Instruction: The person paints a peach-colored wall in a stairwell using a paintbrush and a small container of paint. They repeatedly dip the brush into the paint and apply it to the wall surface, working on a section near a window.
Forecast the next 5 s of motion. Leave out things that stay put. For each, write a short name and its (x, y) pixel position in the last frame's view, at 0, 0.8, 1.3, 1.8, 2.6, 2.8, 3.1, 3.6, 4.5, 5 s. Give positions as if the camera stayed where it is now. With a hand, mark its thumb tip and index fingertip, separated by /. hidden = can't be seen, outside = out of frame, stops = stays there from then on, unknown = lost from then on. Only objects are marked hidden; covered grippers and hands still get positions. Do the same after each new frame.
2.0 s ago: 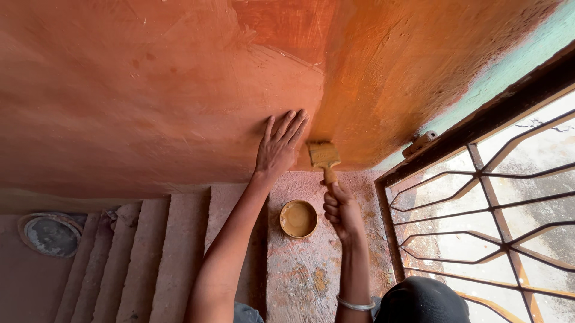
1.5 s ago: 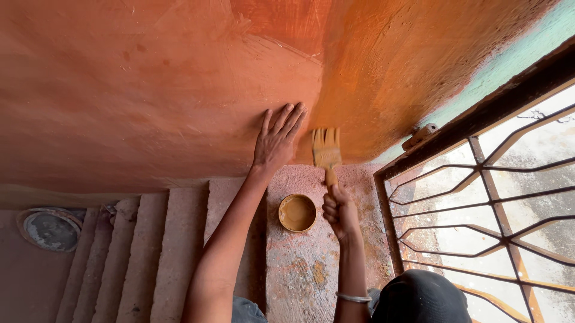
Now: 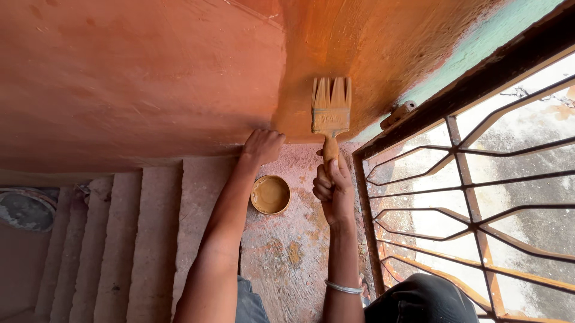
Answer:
wide wooden-handled paintbrush: (331, 128) (339, 131) (300, 163) (348, 113) (331, 118) (321, 128) (297, 166) (337, 124) (362, 127) (303, 156)
left hand: (275, 143)/(276, 144) (268, 146)/(271, 145) (269, 142)/(270, 143) (268, 138)/(270, 139) (271, 129)/(272, 123) (271, 129)/(272, 124) (271, 128)/(271, 121) (276, 135)/(275, 134) (273, 131)/(271, 131) (274, 128)/(275, 122)
right hand: (334, 161)/(320, 157) (342, 161)/(329, 159) (304, 172)/(295, 174) (351, 149)/(333, 141) (338, 156)/(322, 150) (324, 157)/(312, 151) (301, 177)/(293, 179) (342, 154)/(326, 152) (363, 161)/(343, 151) (310, 165)/(299, 169)

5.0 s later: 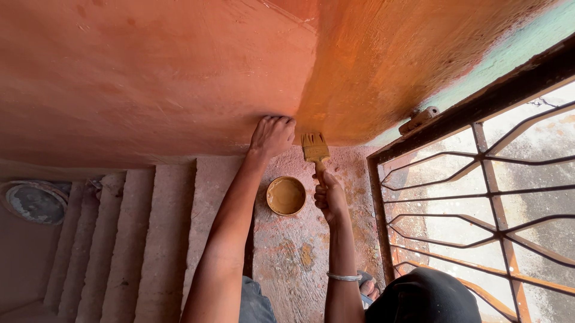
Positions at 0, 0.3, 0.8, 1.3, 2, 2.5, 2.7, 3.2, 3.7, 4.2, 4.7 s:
wide wooden-handled paintbrush: (318, 159) (361, 124) (314, 165) (343, 131) (342, 130) (308, 162) (327, 140) (311, 164) (358, 124) (314, 159) (339, 135)
right hand: (326, 168)/(314, 172) (367, 158)/(346, 154) (319, 173)/(309, 178) (350, 158)/(334, 156) (349, 160)/(334, 160) (313, 173)/(305, 176) (337, 161)/(323, 162) (317, 176)/(307, 178) (365, 158)/(347, 153) (319, 172)/(310, 175) (344, 161)/(330, 157)

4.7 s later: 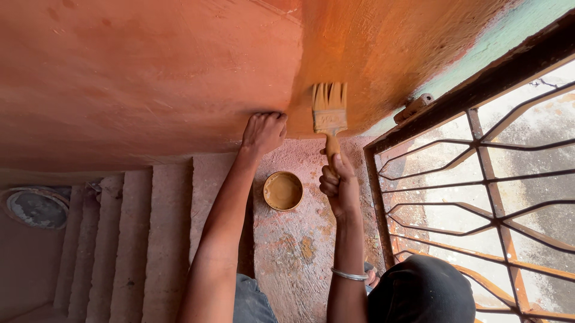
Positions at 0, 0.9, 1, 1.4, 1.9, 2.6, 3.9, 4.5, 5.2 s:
wide wooden-handled paintbrush: (331, 129) (326, 139) (318, 155) (336, 136) (338, 162) (342, 156) (317, 153) (307, 158) (302, 158)
left hand: (281, 126)/(281, 121) (284, 130)/(287, 125) (285, 129)/(289, 123) (288, 133)/(286, 128) (285, 129)/(284, 128) (271, 141)/(276, 134) (278, 142)/(281, 135) stops
right hand: (337, 155)/(322, 152) (331, 160)/(319, 160) (323, 170)/(313, 173) (344, 159)/(330, 158) (336, 176)/(333, 175) (335, 173)/(343, 169) (321, 172)/(326, 163) (312, 175)/(318, 163) (310, 175)/(314, 163)

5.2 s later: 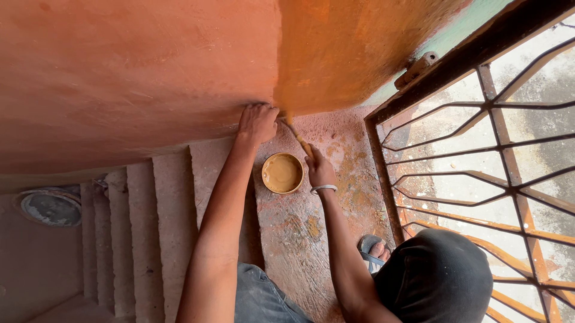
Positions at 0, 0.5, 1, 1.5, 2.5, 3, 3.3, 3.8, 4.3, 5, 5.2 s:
wide wooden-handled paintbrush: (298, 137) (339, 129) (358, 135) (310, 129) (334, 130) (361, 132) (295, 145) (299, 139) (276, 135) (276, 161) (278, 167)
left hand: (272, 124)/(275, 111) (271, 122)/(275, 113) (270, 122)/(276, 106) (274, 123)/(278, 110) (277, 126)/(280, 113) (274, 124)/(280, 113) (278, 120)/(284, 107) (279, 119)/(279, 113) (235, 145)/(229, 149) (266, 155)/(264, 144) (265, 151)/(265, 140)
right hand: (309, 155)/(312, 142) (333, 150)/(337, 143) (345, 148)/(351, 142) (317, 154)/(323, 142) (329, 151)/(336, 143) (347, 146)/(354, 139) (308, 159)/(312, 145) (312, 156)/(315, 142) (275, 126)/(298, 126) (288, 166)/(287, 159) (287, 167)/(293, 162)

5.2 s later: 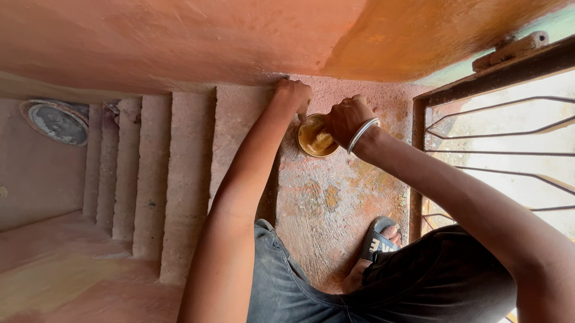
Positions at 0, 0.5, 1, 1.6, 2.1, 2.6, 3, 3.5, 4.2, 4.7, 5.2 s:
right hand: (333, 138)/(339, 133) (329, 138)/(337, 128) (329, 130)/(332, 124) (331, 134)/(340, 128) (330, 139)/(340, 129) (328, 145)/(336, 126) (325, 133)/(338, 129) (326, 132)/(340, 128) (327, 135)/(336, 122) (328, 136)/(336, 117) (325, 132)/(338, 121)

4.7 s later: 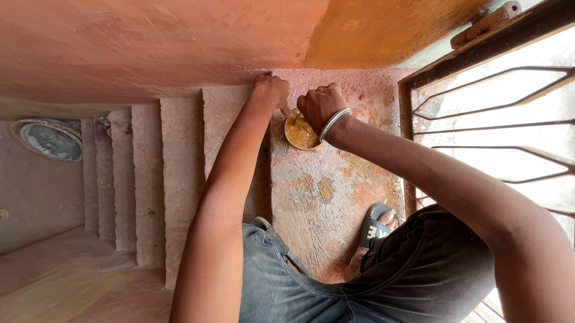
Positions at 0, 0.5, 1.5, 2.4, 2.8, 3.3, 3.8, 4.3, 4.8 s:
wide wooden-handled paintbrush: (307, 128) (307, 127) (317, 119) (338, 130) (333, 124) (329, 127) (345, 128) stops
right hand: (311, 127)/(316, 108) (307, 124)/(319, 112) (338, 142)/(315, 113) (358, 141)/(344, 130) (353, 135)/(344, 120) (344, 120)/(340, 130) (361, 119)/(357, 131) (369, 120)/(363, 131) (364, 116)/(361, 126)

